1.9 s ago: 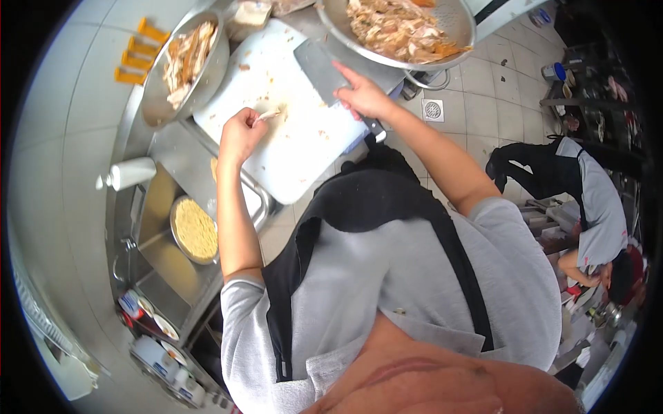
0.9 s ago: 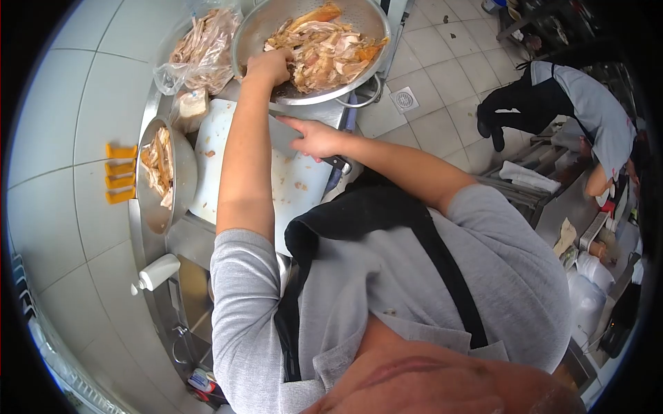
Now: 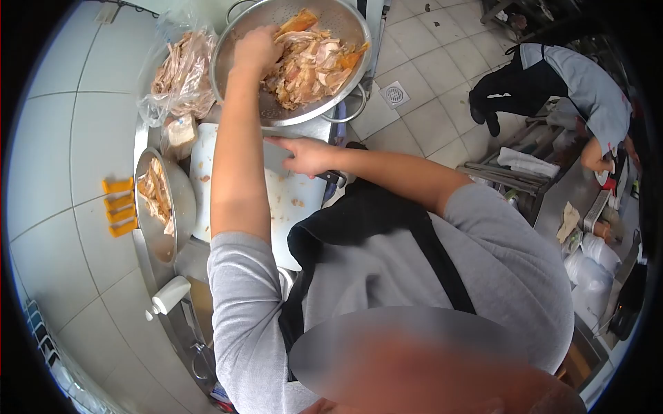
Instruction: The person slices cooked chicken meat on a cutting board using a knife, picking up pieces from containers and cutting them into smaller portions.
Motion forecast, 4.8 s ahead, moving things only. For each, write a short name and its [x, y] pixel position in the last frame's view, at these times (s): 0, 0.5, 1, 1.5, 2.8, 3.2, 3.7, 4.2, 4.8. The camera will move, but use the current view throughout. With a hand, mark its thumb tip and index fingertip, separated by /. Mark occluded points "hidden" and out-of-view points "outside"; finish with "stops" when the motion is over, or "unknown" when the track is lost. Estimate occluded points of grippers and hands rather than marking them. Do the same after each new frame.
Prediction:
cleaver with black handle: [282, 158] [284, 159] [275, 159] [271, 202] [262, 211] [260, 217] [270, 161] [276, 154] [274, 155]
small browned chicken strip: hidden hidden [243, 187] [258, 215] [259, 217] [263, 219] [254, 210] [253, 196] [213, 186]
left hand: [278, 45]/[276, 31] [287, 38]/[281, 37] [236, 196]/[230, 190] [256, 222]/[247, 220] [255, 224]/[249, 224] [255, 226]/[249, 226] [244, 213]/[231, 201] [245, 200]/[241, 191] [208, 194]/[205, 185]
right hand: [287, 164]/[268, 135] [287, 166]/[272, 137] [282, 167]/[268, 139] [292, 196]/[254, 191] [288, 206]/[250, 204] [287, 207]/[252, 214] [281, 170]/[258, 143] [286, 162]/[267, 135] [286, 161]/[266, 137]

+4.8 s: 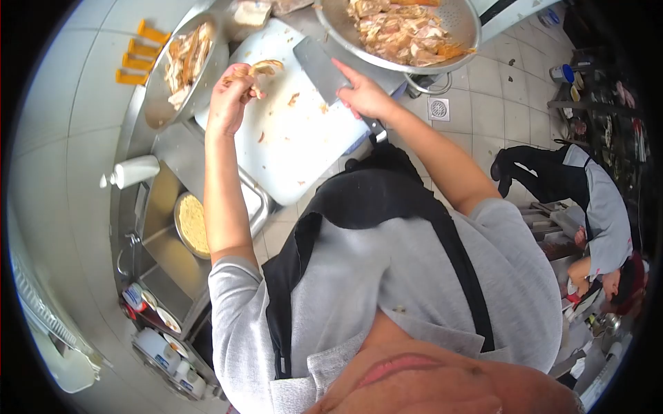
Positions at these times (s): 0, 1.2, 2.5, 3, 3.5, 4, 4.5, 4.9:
cleaver with black handle: [331, 83] [345, 88] [340, 86] [336, 80] [340, 85] [337, 81] [335, 86] [330, 84]
large golden chicken piece: [416, 2] [416, 2] [416, 2] [416, 2] outside outside [277, 84] [282, 112]
left hand: [248, 77]/[251, 68] [415, 31]/[413, 20] [398, 19]/[396, 16] outside [430, 6]/outside outside [262, 107]/[252, 95] [273, 140]/[260, 130]

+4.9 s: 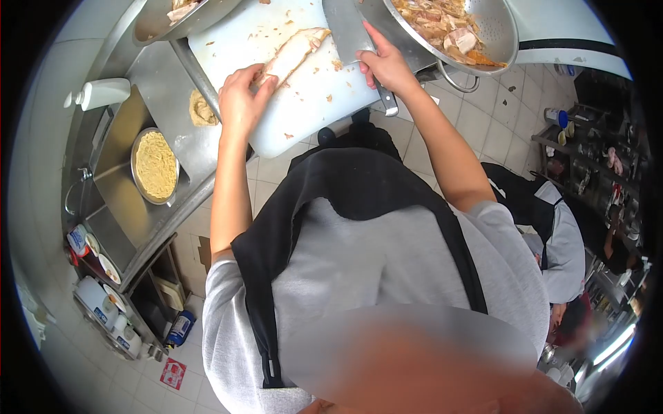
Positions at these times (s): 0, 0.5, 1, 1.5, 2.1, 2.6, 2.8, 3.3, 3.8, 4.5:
cleaver with black handle: [355, 43] [359, 61] [378, 70] [393, 97] [392, 94] [392, 92] [388, 81] [376, 76] [373, 77] [386, 75]
large golden chicken piece: [290, 56] [297, 48] [312, 59] [332, 44] [353, 43] [349, 39] [311, 44] [289, 52] [306, 41] [292, 41]
left hand: [274, 81]/[262, 67] [298, 55]/[280, 49] [290, 75]/[298, 51] [333, 54]/[330, 45] [350, 50]/[345, 40] [346, 39]/[335, 41] [326, 22]/[310, 27] [288, 58]/[281, 50] [305, 49]/[300, 34] [332, 46]/[322, 35]
right hand: [358, 56]/[363, 26] [366, 71]/[370, 41] [383, 83]/[389, 51] [401, 113]/[406, 79] [403, 111]/[403, 78] [401, 106]/[401, 74] [395, 97]/[395, 63] [382, 89]/[383, 56] [384, 93]/[382, 61] [403, 90]/[394, 59]

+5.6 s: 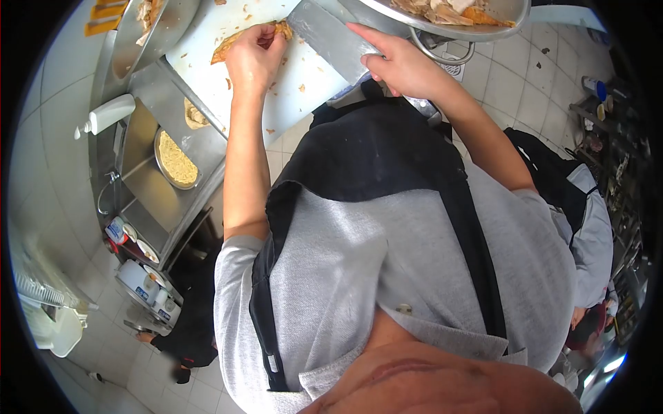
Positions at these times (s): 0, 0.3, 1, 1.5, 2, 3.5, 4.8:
cleaver with black handle: [342, 52] [339, 53] [323, 45] [325, 53] [338, 75] [294, 39] [286, 36]
large golden chicken piece: [247, 36] [245, 38] [242, 38] [239, 39] [259, 31] [249, 39] [228, 59]
left hand: [280, 36]/[272, 31] [282, 35]/[272, 31] [280, 36]/[272, 30] [280, 35]/[270, 31] [277, 32]/[266, 32] [245, 32]/[244, 30] [215, 72]/[205, 68]
right hand: [368, 60]/[348, 28] [364, 62]/[346, 29] [343, 55]/[327, 23] [347, 64]/[330, 31] [363, 81]/[339, 49] [309, 46]/[294, 13] [302, 43]/[285, 13]

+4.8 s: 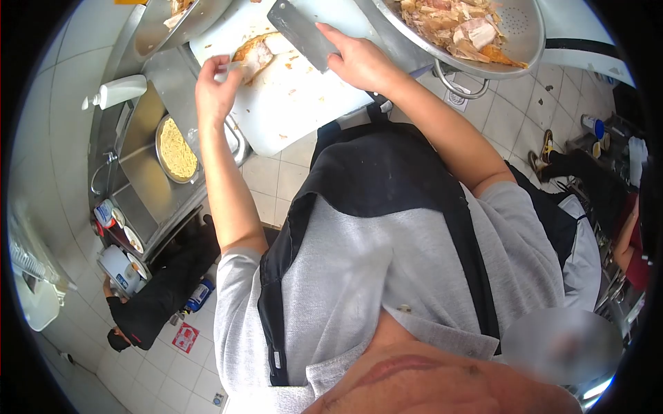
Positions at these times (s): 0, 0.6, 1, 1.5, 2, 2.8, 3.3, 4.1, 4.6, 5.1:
cleaver with black handle: [316, 46] [311, 62] [299, 61] [280, 57] [298, 80] [288, 78] [298, 89] [266, 73] [318, 94] [330, 97]
large golden chicken piece: [254, 57] [260, 56] [256, 58] [251, 60] [248, 64] [248, 69] [253, 58] [248, 63] [264, 58] [264, 58]
chicken slice with skin: hidden hidden hidden hidden hidden hidden [250, 90] [252, 89] [196, 91] hidden
left hand: [239, 67]/[229, 62] [259, 52]/[253, 55] [254, 54]/[252, 57] [251, 64]/[250, 65] [250, 60]/[239, 66] [242, 58]/[242, 66] [236, 66]/[236, 71] [236, 67]/[236, 68] [179, 88]/[181, 80] unknown
right hand: [331, 55]/[319, 23] [329, 72]/[314, 41] [317, 71]/[303, 41] [298, 64]/[279, 35] [319, 87]/[298, 57] [309, 87]/[284, 54] [323, 97]/[292, 65] [284, 76]/[255, 50] [344, 111]/[312, 75] [358, 112]/[328, 80]

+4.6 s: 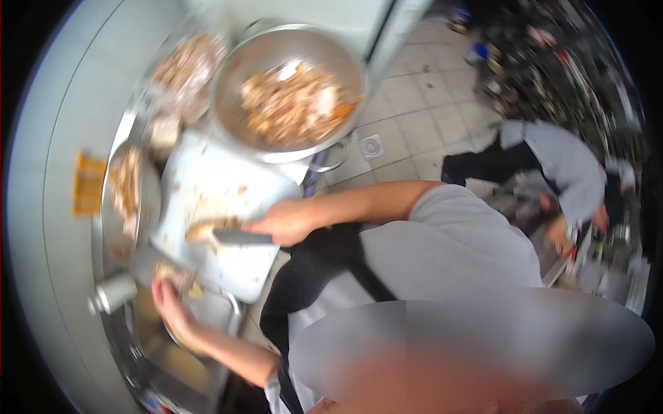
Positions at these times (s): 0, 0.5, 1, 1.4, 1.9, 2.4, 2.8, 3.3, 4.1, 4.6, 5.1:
cleaver with black handle: [254, 238] [262, 235] [270, 199] [258, 203] [218, 230] [217, 224] [242, 214] [242, 213] [269, 205] [291, 213] [288, 214]
large golden chicken piece: [210, 230] [210, 230] [220, 227] [207, 223] [206, 222] [208, 225] [221, 235] [210, 226] [237, 221] stops
chicken slice with skin: [176, 276] [56, 221] [120, 198] hidden hidden hidden hidden hidden hidden hidden hidden
left hand: [163, 279]/[161, 273] [50, 250]/[49, 255] [209, 241]/[197, 222] [213, 244]/[196, 244] [210, 241]/[197, 239] [212, 241]/[200, 236] [228, 249]/[209, 242] [209, 239]/[199, 231] [229, 239]/[216, 225] [238, 228]/[231, 218] [238, 228]/[232, 218]
right hand: [277, 238]/[242, 228] [285, 233]/[253, 224] [296, 205]/[270, 181] [284, 206]/[253, 187] [247, 226]/[210, 225] [237, 219]/[204, 215] [263, 209]/[231, 200] [265, 211]/[238, 196] [283, 210]/[266, 186] [304, 218]/[287, 196] [302, 218]/[285, 196]

